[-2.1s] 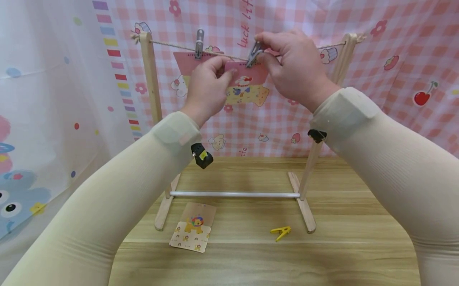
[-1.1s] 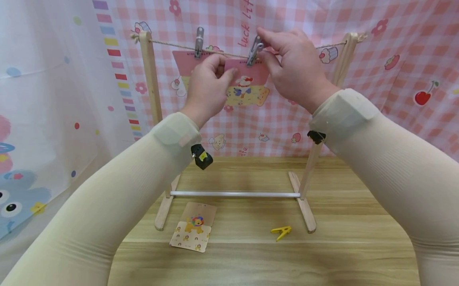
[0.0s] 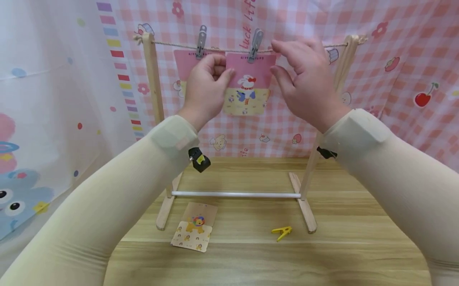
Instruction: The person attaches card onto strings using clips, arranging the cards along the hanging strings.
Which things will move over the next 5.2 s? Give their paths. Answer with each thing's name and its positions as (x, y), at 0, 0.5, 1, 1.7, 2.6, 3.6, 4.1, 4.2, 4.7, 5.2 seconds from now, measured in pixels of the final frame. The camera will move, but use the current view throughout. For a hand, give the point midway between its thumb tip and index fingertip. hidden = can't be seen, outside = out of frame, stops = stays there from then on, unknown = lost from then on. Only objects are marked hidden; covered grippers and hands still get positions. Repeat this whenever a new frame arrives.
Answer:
left hand: (232, 70) (225, 81) (224, 127) (204, 207) (200, 220) (199, 219) (201, 217) (201, 217) stops
right hand: (266, 59) (271, 98) (269, 153) (273, 216) (273, 230) stops

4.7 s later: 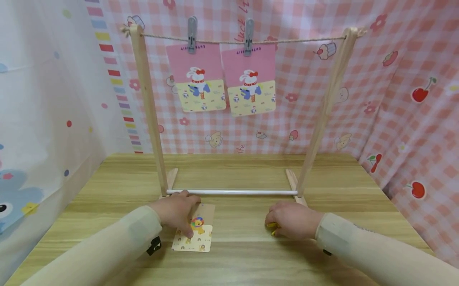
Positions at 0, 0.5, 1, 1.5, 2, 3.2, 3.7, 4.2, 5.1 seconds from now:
tan lion card: (196, 227) (196, 227) (197, 227) (203, 223) (210, 217) (221, 200) (228, 191) (234, 179) (247, 153)
yellow clothespin: (271, 227) (271, 227) (272, 223) (273, 217) (273, 213) (271, 193) (273, 183) (275, 173) (283, 143)
left hand: (198, 215) (198, 212) (199, 209) (203, 202) (207, 193) (216, 185) (222, 181) (225, 174) (232, 151)
right hand: (269, 227) (267, 227) (267, 223) (265, 216) (265, 209) (267, 193) (271, 182) (273, 172) (286, 144)

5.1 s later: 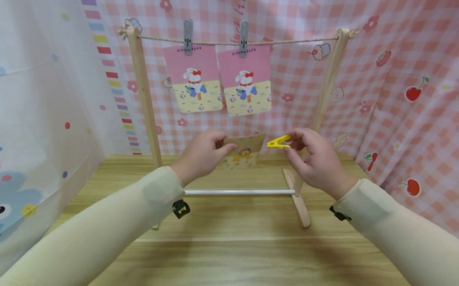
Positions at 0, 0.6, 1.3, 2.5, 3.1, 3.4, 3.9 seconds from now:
tan lion card: (243, 152) (253, 133) (268, 111) (283, 76) stops
yellow clothespin: (279, 142) (287, 125) (300, 97) (318, 33) (313, 37) (313, 38) (310, 41)
left hand: (229, 150) (244, 131) (258, 108) (276, 70) (278, 68) stops
right hand: (282, 143) (290, 127) (305, 99) (320, 34) (315, 38) (314, 40) (311, 43)

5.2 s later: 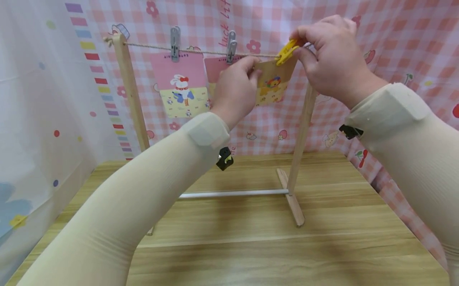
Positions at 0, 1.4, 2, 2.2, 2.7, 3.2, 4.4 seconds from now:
yellow clothespin: (287, 52) (287, 53) (286, 53) (286, 53) (286, 52) (286, 51) (285, 43)
right hand: (287, 53) (286, 55) (285, 54) (285, 54) (284, 50) (285, 46) (284, 42)

